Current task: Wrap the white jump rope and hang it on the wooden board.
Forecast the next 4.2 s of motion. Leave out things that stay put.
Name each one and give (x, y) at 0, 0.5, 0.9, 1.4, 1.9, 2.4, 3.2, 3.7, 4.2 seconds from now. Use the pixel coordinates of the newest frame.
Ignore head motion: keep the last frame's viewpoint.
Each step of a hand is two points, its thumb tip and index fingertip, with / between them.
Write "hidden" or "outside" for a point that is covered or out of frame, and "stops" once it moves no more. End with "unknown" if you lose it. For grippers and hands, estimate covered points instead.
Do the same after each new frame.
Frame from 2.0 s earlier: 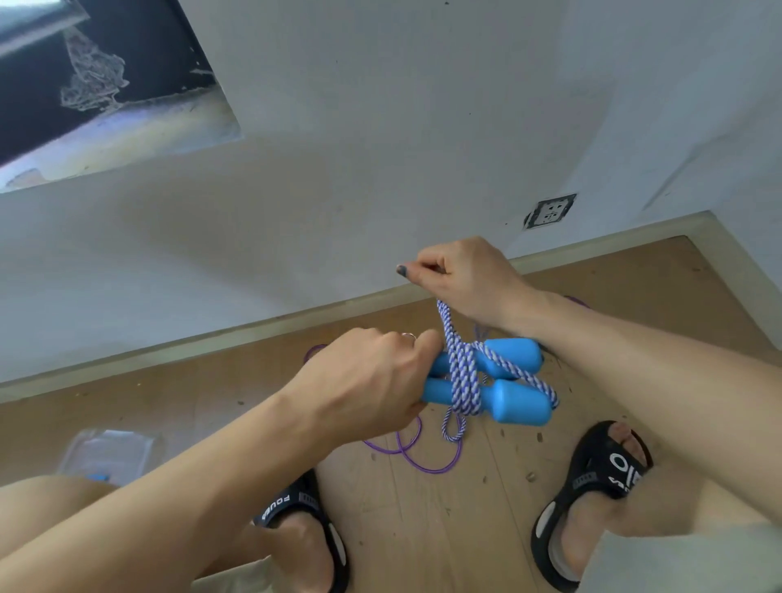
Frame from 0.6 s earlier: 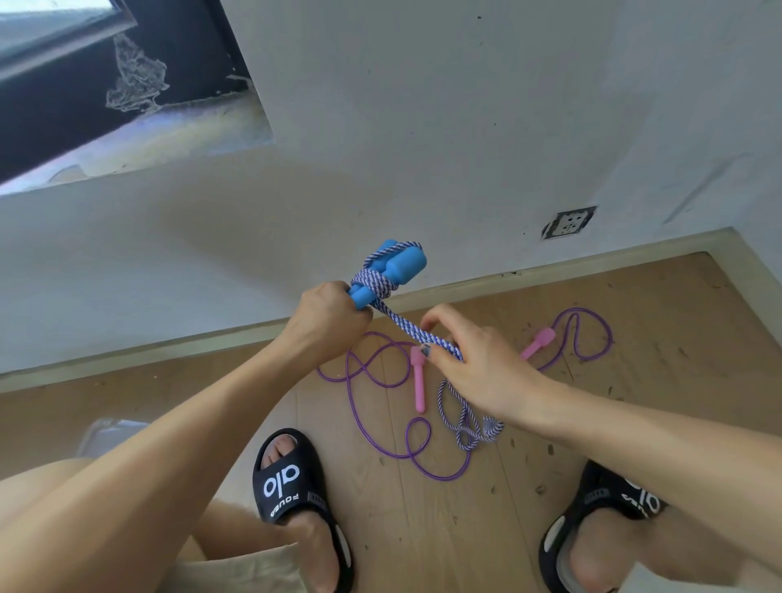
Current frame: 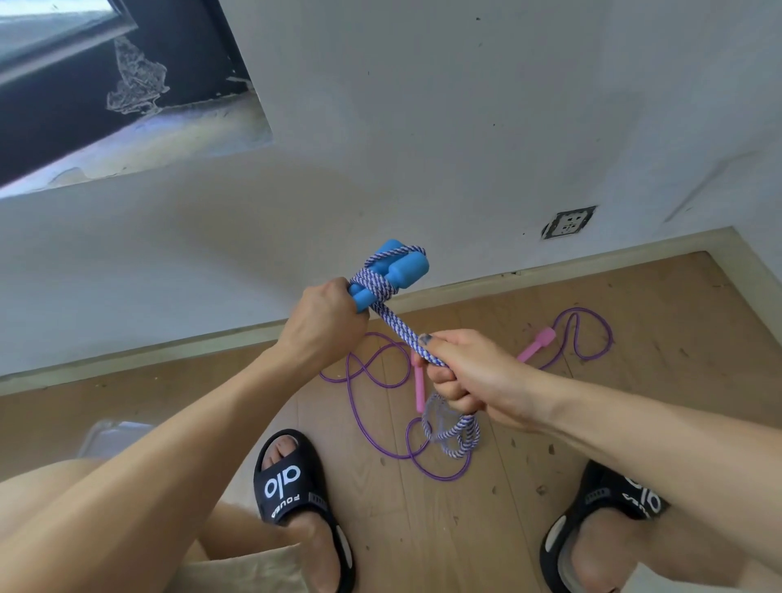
striped white jump rope with blue handles: (375, 286) (422, 339) (469, 403) (454, 340) (436, 304) (408, 290) (396, 308) (458, 375) (485, 431)
left hand: (354, 303)/(350, 305) (389, 335)/(389, 322) (483, 431)/(429, 378) (478, 373)/(439, 310) (457, 324)/(415, 312) (396, 335)/(395, 315) (364, 311)/(357, 309) (475, 394)/(416, 362) (497, 476)/(474, 339)
right hand: (424, 338)/(420, 363) (399, 284)/(441, 320) (426, 279)/(479, 285) unknown

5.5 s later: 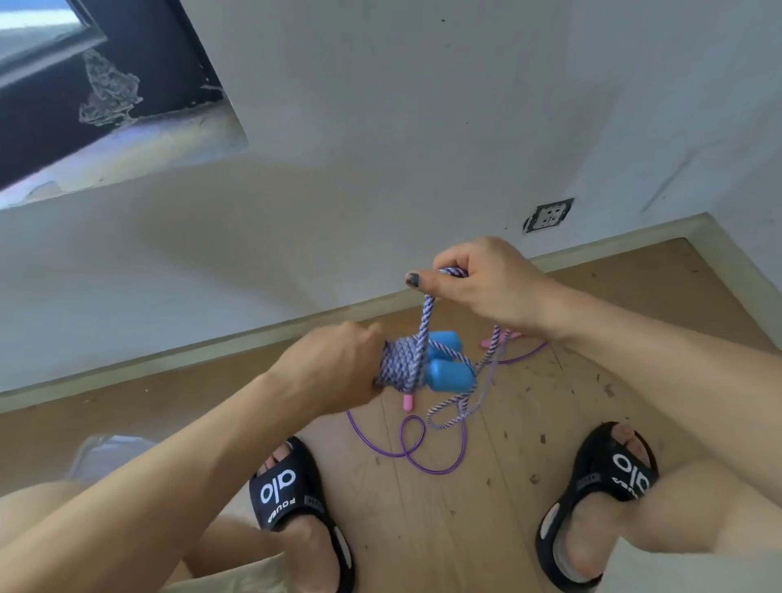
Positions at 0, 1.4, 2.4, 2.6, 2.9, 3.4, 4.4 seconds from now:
striped white jump rope with blue handles: (407, 364) (434, 372) (356, 320) (380, 340) (430, 372) (375, 313) (390, 319)
left hand: (382, 366)/(376, 343) (408, 381)/(415, 354) (337, 337)/(338, 336) (351, 349)/(356, 341) (389, 373)/(404, 350) (379, 335)/(382, 322) (385, 346)/(360, 322)
right hand: (407, 276)/(467, 290) (397, 283)/(451, 307) (401, 326)/(459, 341) (413, 300)/(473, 314) (409, 286)/(471, 298) (414, 285)/(440, 314) (411, 293)/(425, 314)

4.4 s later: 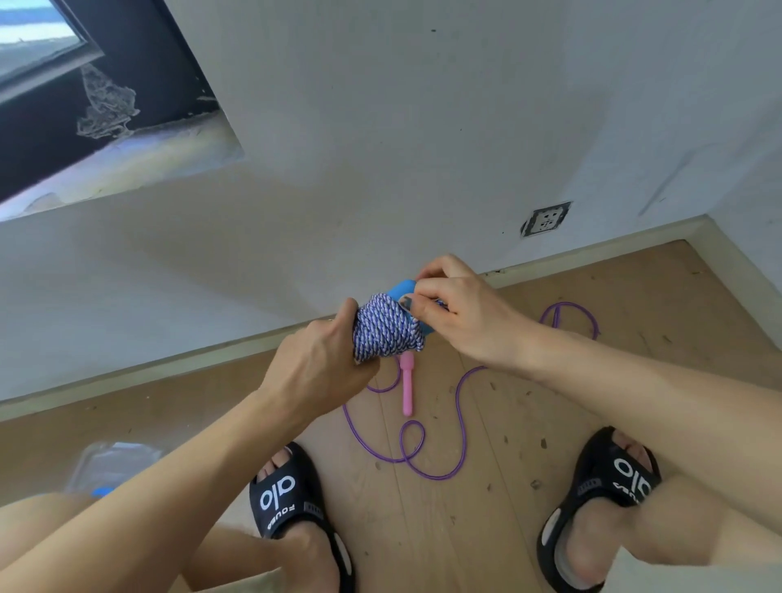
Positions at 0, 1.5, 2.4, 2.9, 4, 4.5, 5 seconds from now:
striped white jump rope with blue handles: (385, 326) (372, 323) (376, 334) (369, 331) (378, 324) (369, 322) (381, 326)
left hand: (380, 353)/(355, 329) (398, 343)/(358, 299) (406, 359)/(368, 327) (399, 357)/(357, 312) (406, 347)/(354, 305) (398, 337)/(359, 311) (407, 350)/(361, 309)
right hand: (405, 300)/(420, 321) (407, 310)/(397, 314) (420, 318)/(400, 316) (385, 329)/(397, 335) (410, 313)/(403, 313) (411, 300)/(396, 307) (407, 314)/(411, 305)

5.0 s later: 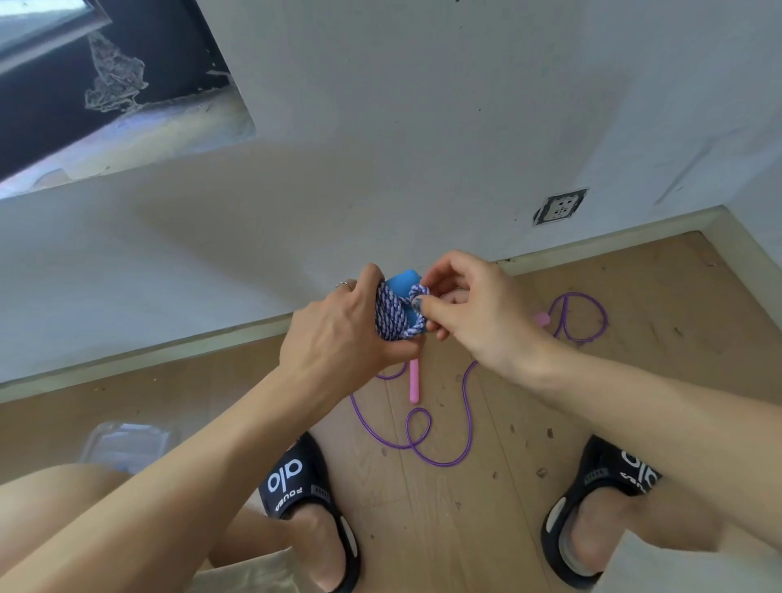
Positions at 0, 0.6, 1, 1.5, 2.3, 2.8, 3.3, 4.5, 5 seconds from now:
striped white jump rope with blue handles: (396, 311) (402, 309) (405, 317) (405, 308) (403, 296) (410, 297) (414, 299) (407, 321) (404, 336)
left hand: (422, 335)/(375, 293) (427, 336)/(378, 288) (427, 344)/(380, 290) (436, 337)/(382, 288) (423, 325)/(373, 279) (423, 324)/(378, 274) (431, 321)/(384, 282) (433, 346)/(403, 313) (426, 347)/(406, 333)
right hand: (423, 298)/(427, 289) (418, 309)/(429, 306) (423, 320)/(434, 302) (425, 306)/(429, 295) (429, 300)/(419, 301) (430, 290)/(433, 272) (438, 288)/(438, 283) (437, 296)/(450, 317) (434, 313)/(456, 332)

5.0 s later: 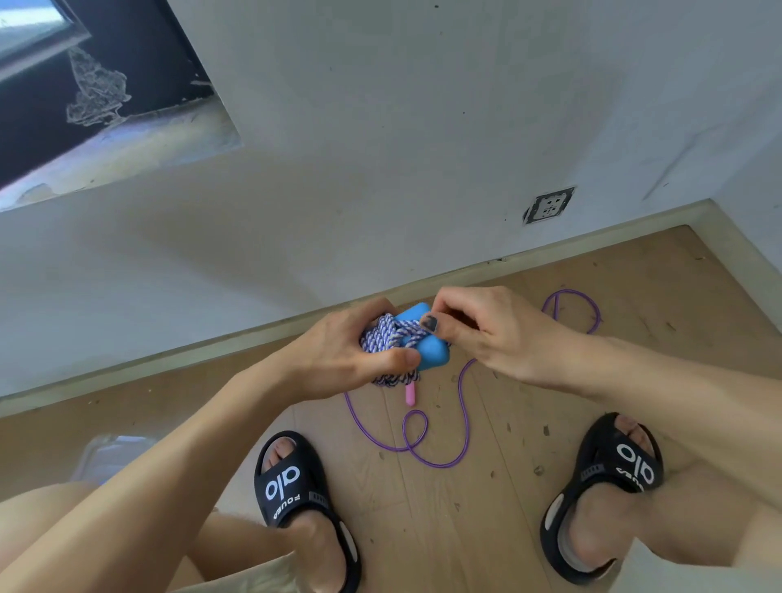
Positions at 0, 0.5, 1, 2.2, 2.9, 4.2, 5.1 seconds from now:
striped white jump rope with blue handles: (393, 341) (398, 348) (410, 335) (428, 349) (524, 268) hidden hidden
left hand: (415, 351)/(396, 338) (424, 334)/(416, 343) (434, 317)/(433, 330) (462, 311)/(451, 349) (499, 173)/(504, 152) unknown
right hand: (422, 318)/(445, 335) (433, 281)/(463, 317) (451, 221)/(472, 265) (463, 233)/(487, 218) (526, 103)/(537, 58) unknown

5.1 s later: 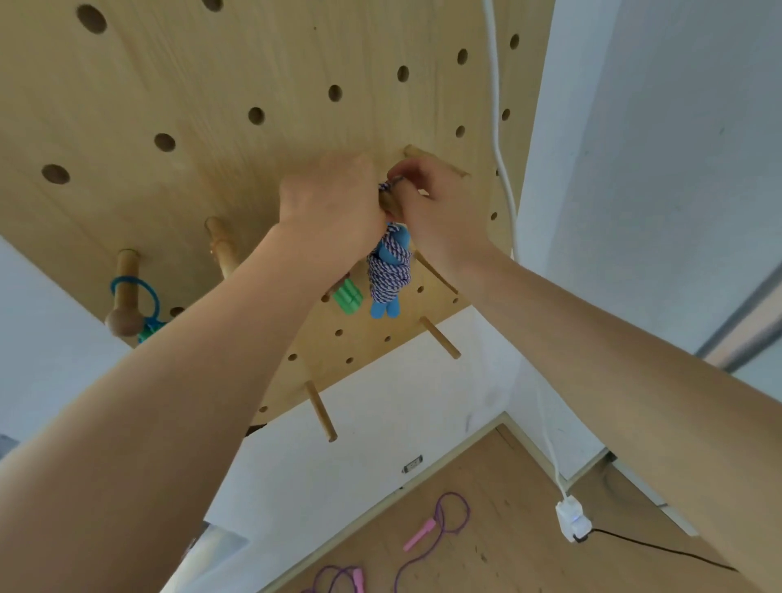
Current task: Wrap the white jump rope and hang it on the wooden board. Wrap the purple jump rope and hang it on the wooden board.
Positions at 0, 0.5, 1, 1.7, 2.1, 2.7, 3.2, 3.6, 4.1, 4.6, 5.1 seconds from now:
purple jump rope with pink handles: (422, 559) (422, 559) (422, 559) (422, 559) (422, 559) (422, 559) (422, 559) (422, 559) outside outside outside
left hand: (366, 195)/(358, 198) (359, 190)/(349, 197) (366, 416)/(373, 415) outside outside outside outside outside outside outside outside
right hand: (402, 183)/(386, 181) (392, 181)/(380, 166) (434, 383)/(427, 376) outside outside outside outside outside outside (380, 592)/outside (372, 571)/(396, 592)

